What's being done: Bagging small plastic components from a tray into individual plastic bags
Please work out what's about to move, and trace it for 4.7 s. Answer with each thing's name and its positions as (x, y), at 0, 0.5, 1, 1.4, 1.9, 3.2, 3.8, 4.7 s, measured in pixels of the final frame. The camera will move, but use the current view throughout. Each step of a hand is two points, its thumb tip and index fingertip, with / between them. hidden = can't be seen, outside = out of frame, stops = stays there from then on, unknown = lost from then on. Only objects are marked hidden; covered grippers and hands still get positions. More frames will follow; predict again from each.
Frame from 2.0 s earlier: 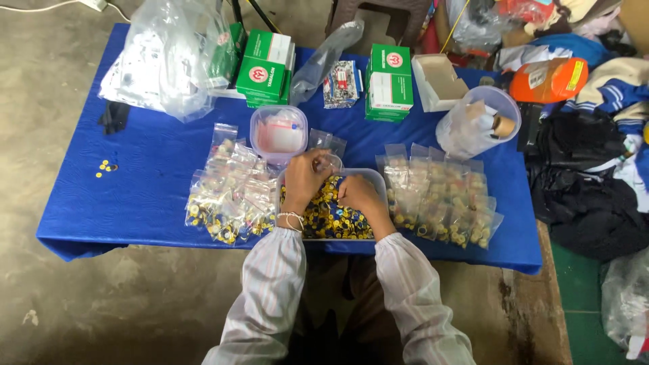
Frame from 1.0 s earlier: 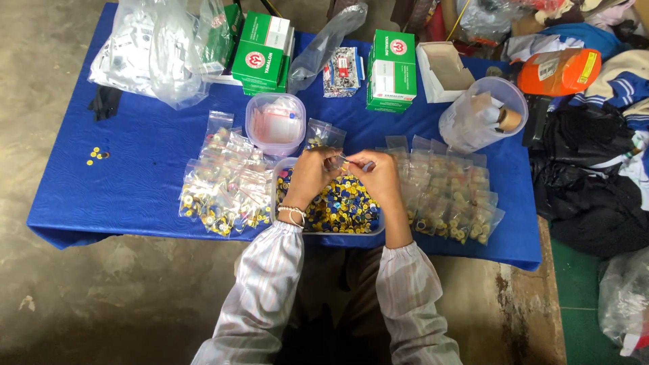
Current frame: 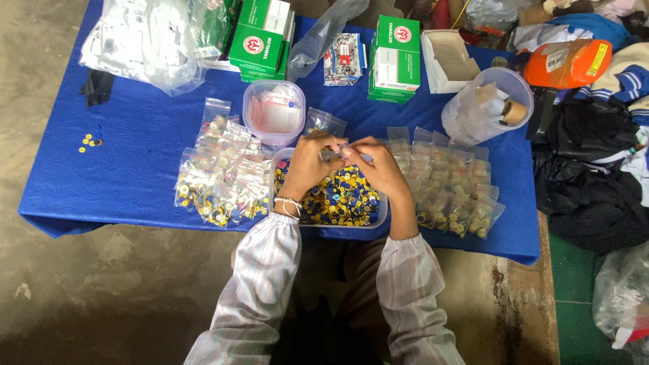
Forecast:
small clear zip bag: (340, 153) (362, 148) (357, 157) (350, 155) (351, 153) (355, 139) stops
left hand: (346, 163)/(349, 144) (352, 164)/(356, 157) (358, 156)/(358, 147) (353, 152)/(356, 148) (348, 150)/(356, 149) (202, 124)/(200, 116) (209, 121)/(207, 110) (341, 137)/(342, 137)
right hand: (346, 152)/(343, 154) (366, 137)/(370, 138) (361, 158)/(360, 148) (356, 153)/(355, 146) (366, 153)/(361, 147) (279, 105)/(282, 108) (281, 110)/(283, 112) (348, 144)/(343, 140)

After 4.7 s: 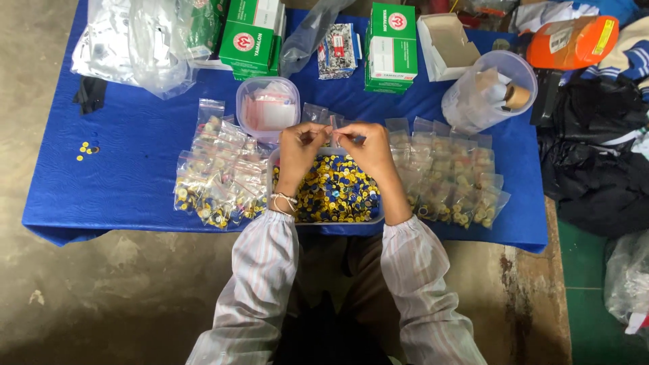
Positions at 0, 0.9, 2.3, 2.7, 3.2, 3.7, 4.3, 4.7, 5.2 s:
small clear zip bag: (333, 137) (332, 139) (310, 150) (307, 153) (323, 156) (332, 156) (334, 156) stops
pinch of blue and yellow components: hidden hidden hidden (326, 182) (337, 152) (345, 153) (338, 153) hidden hidden
left hand: (330, 128)/(331, 128) (328, 136)/(324, 142) (321, 164)/(309, 144) (316, 162)/(309, 144) (329, 164)/(325, 144) (341, 160)/(331, 141) (341, 160)/(333, 142) (342, 160)/(333, 142) (348, 166)/(337, 121)
right hand: (338, 136)/(332, 132) (334, 130)/(336, 130) (317, 190)/(320, 179) (318, 191)/(322, 185) (333, 161)/(333, 151) (337, 156)/(339, 152) (337, 156)/(337, 145) (339, 153)/(338, 146) (347, 152)/(344, 147)

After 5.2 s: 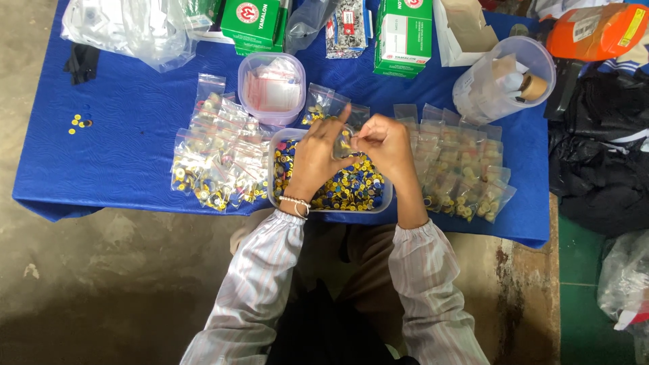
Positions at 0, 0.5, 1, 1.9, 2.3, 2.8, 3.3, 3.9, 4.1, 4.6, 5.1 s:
small clear zip bag: (346, 140) (346, 141) (345, 139) (323, 135) (343, 145) (340, 148) (329, 129) (328, 133) (328, 133) (339, 142) (345, 144)
pinch of blue and yellow components: hidden hidden hidden (342, 164) (359, 145) (345, 148) hidden hidden hidden hidden hidden
pinch of blue, yellow and white components: hidden hidden hidden hidden hidden hidden hidden (337, 160) (349, 153) (358, 140) (360, 139)
left hand: (357, 155)/(349, 107) (352, 152)/(350, 123) (348, 145)/(344, 133) (330, 147)/(323, 129) (346, 158)/(343, 138) (347, 155)/(342, 134) (344, 140)/(329, 115) (338, 145)/(327, 118) (339, 146)/(329, 119) (338, 151)/(336, 132) (348, 157)/(345, 135)
right hand: (356, 141)/(355, 136) (350, 150)/(353, 136) (356, 135)/(352, 131) (338, 171)/(340, 163) (352, 148)/(351, 139) (350, 143)/(343, 136) (356, 159)/(353, 160) (338, 166)/(340, 159) (346, 162)/(348, 152) (355, 152)/(355, 140) (354, 144)/(358, 135)

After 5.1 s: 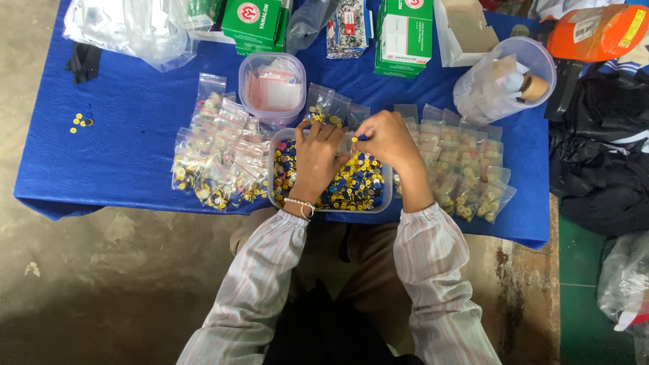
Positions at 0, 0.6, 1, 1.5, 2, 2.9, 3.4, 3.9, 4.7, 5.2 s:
small clear zip bag: (344, 143) (342, 143) (343, 143) (341, 144) (347, 141) (314, 133) (316, 135) (329, 143) (325, 146) (343, 148)
pinch of blue and yellow components: hidden hidden hidden hidden hidden hidden (339, 150) (344, 133) hidden hidden
left hand: (348, 156)/(344, 134) (353, 147)/(338, 137) (350, 148)/(340, 134) (357, 141)/(349, 126) (360, 155)/(348, 115) (322, 138)/(315, 111) (324, 139)/(319, 118) (337, 147)/(331, 130) (337, 140)/(332, 128) (361, 160)/(352, 154)
right hand: (353, 143)/(357, 134) (346, 132)/(343, 132) (353, 135)/(351, 129) (353, 144)/(353, 136) (358, 138)/(356, 135) (322, 167)/(326, 163) (340, 154)/(339, 148) (344, 136)/(342, 128) (341, 142)/(335, 128) (364, 132)/(359, 126)

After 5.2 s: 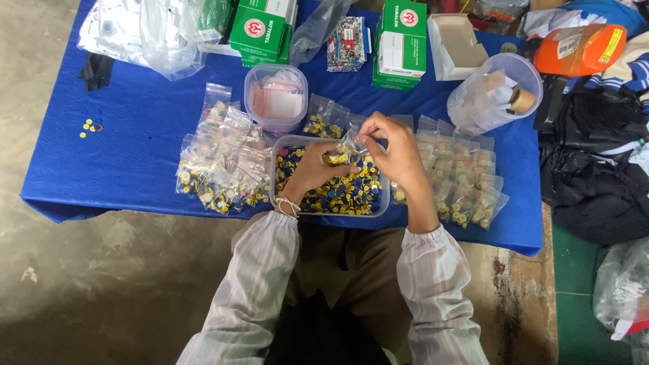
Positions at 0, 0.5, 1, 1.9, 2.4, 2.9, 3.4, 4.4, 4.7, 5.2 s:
small clear zip bag: (345, 149) (346, 144) (346, 150) (346, 146) (376, 114) (377, 119) (377, 125) stops
small clear zip bag: hidden hidden hidden hidden hidden hidden hidden (282, 96) (311, 134) (339, 143)
left hand: (361, 163)/(352, 159) (344, 141)/(354, 142) (339, 138)/(347, 134) (343, 139)/(345, 138) (266, 121)/(269, 113) (225, 130)/(236, 118) (226, 131)/(233, 121) (249, 113)/(252, 108) (302, 118)/(308, 127) (335, 145)/(338, 140)
right hand: (363, 138)/(359, 132) (354, 142)/(355, 128) (352, 147)/(350, 140) (350, 146)/(346, 143) (381, 107)/(376, 106) (351, 93)/(355, 86) (284, 94)/(283, 94) (285, 83)/(284, 88) (318, 117)/(317, 123) (337, 139)/(340, 137)

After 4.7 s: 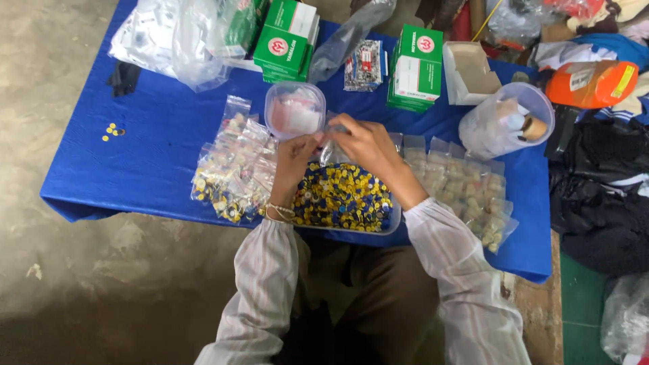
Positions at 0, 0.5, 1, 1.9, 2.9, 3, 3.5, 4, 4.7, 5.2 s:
small clear zip bag: (329, 150) (355, 160) (350, 155) (363, 167) (358, 164) (359, 165) (333, 168) (329, 168) (345, 168) (346, 172)
left hand: (321, 134)/(326, 143) (352, 162)/(355, 157) (349, 167)/(351, 167) (362, 171)/(362, 159) (358, 160)/(359, 145) (356, 158)/(358, 149) (339, 176)/(334, 150) (337, 177)/(329, 157) (353, 174)/(344, 156) (351, 174)/(348, 157)
right hand: (337, 134)/(336, 140) (354, 156)/(356, 154) (353, 162)/(351, 161) (366, 168)/(362, 166) (355, 168)/(357, 158) (352, 171)/(358, 159) (341, 185)/(344, 181) (334, 194)/(337, 192) (351, 164)/(351, 157) (358, 175)/(355, 177)

